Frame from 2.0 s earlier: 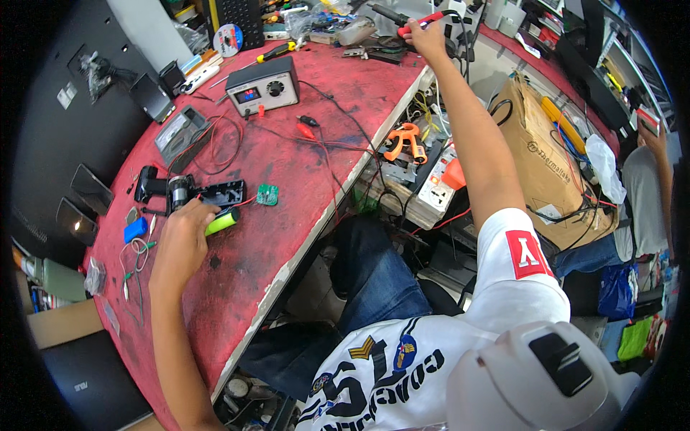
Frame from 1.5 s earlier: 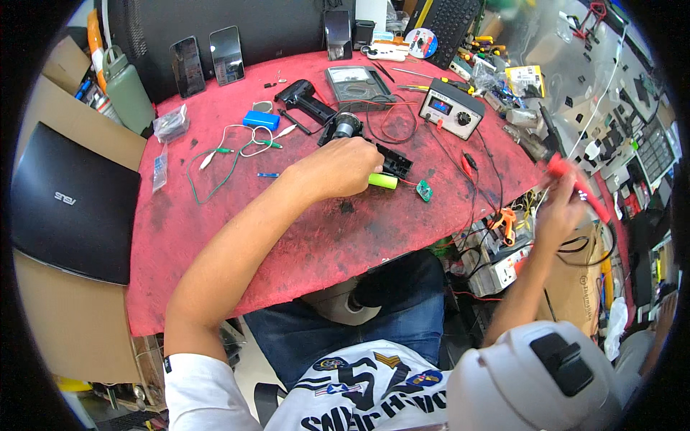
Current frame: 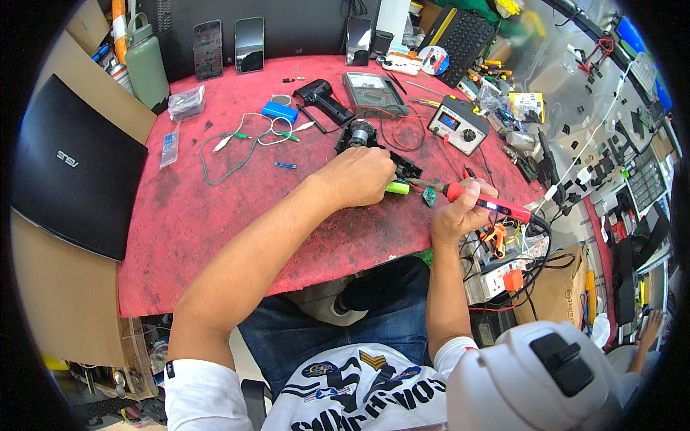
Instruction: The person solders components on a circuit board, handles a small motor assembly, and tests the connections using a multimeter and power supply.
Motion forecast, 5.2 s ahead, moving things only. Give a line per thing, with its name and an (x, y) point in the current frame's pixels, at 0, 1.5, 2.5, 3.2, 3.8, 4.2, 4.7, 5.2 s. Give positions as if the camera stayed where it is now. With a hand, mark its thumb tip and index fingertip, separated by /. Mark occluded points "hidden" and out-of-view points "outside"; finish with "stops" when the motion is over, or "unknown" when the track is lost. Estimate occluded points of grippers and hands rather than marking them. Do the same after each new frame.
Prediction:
right hand: (473, 183)/(467, 187) (463, 177)/(468, 191) (470, 170)/(466, 186) (461, 168)/(461, 183) (458, 168)/(458, 182) (456, 170)/(458, 183) (456, 172)/(456, 187) (452, 175)/(456, 189)

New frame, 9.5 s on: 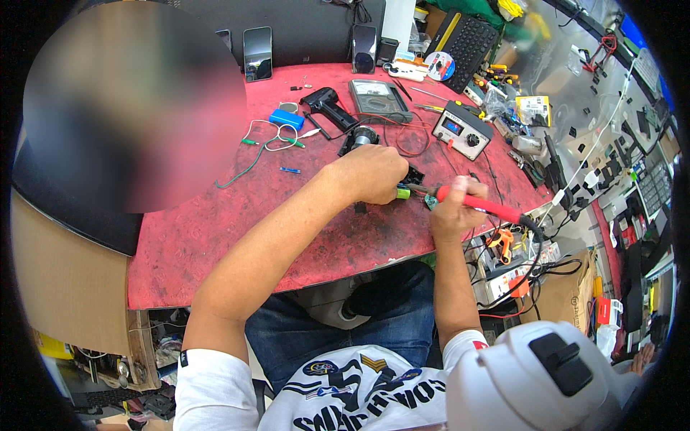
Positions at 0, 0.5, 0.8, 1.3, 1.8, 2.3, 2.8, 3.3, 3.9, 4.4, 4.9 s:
red soldering iron: (478, 203) (478, 189) (478, 183) (479, 173) (491, 182) (488, 178) (576, 164) (578, 163) (562, 141) (550, 155) (550, 155)
green and blue battery pack: (402, 193) (392, 196) (386, 198) (371, 203) (385, 198) (382, 202) (361, 190) (358, 196) (314, 186) (322, 191) (321, 193)
small green circuit board: (429, 201) (429, 201) (429, 201) (429, 201) (429, 201) (424, 208) (367, 238) (353, 250) (296, 228) (310, 234) (310, 234)
motor assembly in black housing: (373, 143) (373, 143) (373, 143) (373, 143) (373, 143) (373, 143) (382, 159) (378, 161) (364, 166) (392, 196) (392, 196)
left hand: (389, 188)/(381, 182) (352, 194)/(343, 176) (308, 214)/(300, 198) (324, 219)/(326, 194) (377, 199)/(384, 186) (386, 209)/(380, 192) (358, 218)/(340, 197) (358, 219)/(322, 197) (299, 204)/(284, 183) (315, 161)/(299, 161) (289, 367)/(264, 355)
right hand: (459, 177)/(457, 187) (426, 125)/(422, 135) unknown

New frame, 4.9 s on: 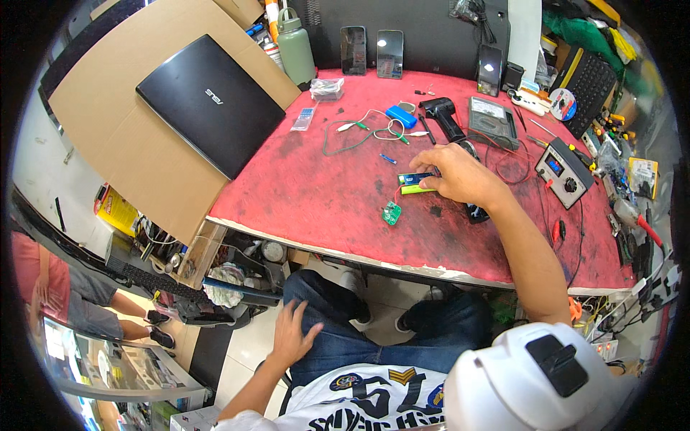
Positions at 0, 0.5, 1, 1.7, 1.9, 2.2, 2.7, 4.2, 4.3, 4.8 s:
green and blue battery pack: (417, 183) (422, 180) (422, 182) (425, 177) (426, 165) (426, 170) (424, 180) (418, 184) stops
small green circuit board: (391, 213) (396, 214) (393, 211) (380, 205) stops
red and black multimeter probes: (488, 140) (488, 140) (488, 140) hidden hidden hidden hidden (476, 135) (478, 128) (482, 108)
left hand: (320, 327)/(306, 306) (325, 322)/(302, 306) (323, 322)/(301, 306) (327, 321)/(307, 309) (329, 316)/(309, 302) (321, 315)/(302, 301) (318, 319)/(298, 307) (313, 320)/(292, 306) stops
right hand: (426, 185)/(416, 166) (428, 187)/(424, 172) (432, 193)/(425, 167) (429, 188)/(428, 169) (436, 174)/(435, 159) (435, 152)/(432, 141) (429, 191)/(432, 167) (479, 143)/(483, 137) (483, 133)/(486, 128) (521, 96)/(512, 98)

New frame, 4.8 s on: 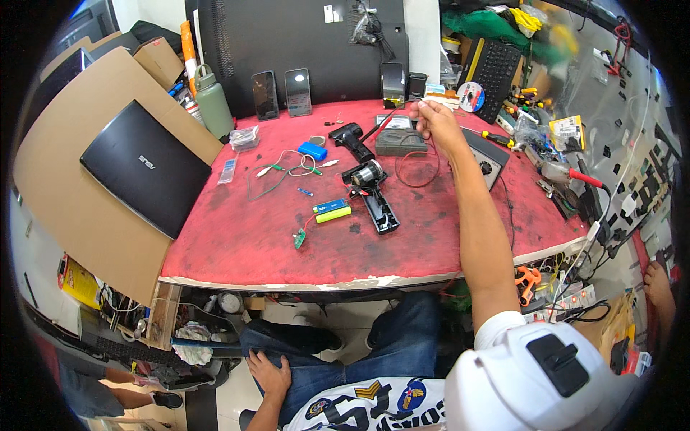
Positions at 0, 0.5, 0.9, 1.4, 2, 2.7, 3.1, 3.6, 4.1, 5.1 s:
red and black multimeter probes: (379, 126) (410, 136) (414, 170) (411, 179) (406, 153) (373, 180) stops
left hand: (283, 360)/(259, 351) (283, 360)/(260, 351) (284, 359)/(261, 352) (284, 357)/(261, 351) (286, 355)/(263, 346) (295, 353)/(271, 344) unknown
right hand: (418, 103)/(411, 108) (449, 90)/(451, 105) (410, 136)/(420, 144) (418, 190)/(424, 172) (405, 168)/(411, 160) (338, 183)/(330, 182) (340, 207)/(334, 196) (343, 212)/(337, 199) (345, 221)/(333, 205) (314, 184)/(321, 182)

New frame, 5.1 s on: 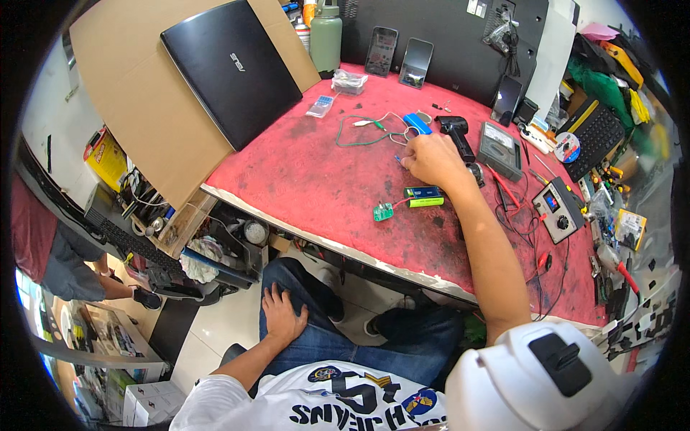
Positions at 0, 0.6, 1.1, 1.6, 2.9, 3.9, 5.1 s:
tiny blue circuit strip: (400, 159) (413, 128) (417, 111) (406, 126) hidden (417, 150) (378, 154)
right hand: (408, 159)/(413, 159) (418, 122)/(416, 125) (422, 118)/(416, 112) (407, 126)/(406, 128) (429, 125)/(428, 129) (419, 156)/(417, 157) (429, 203)/(429, 183)

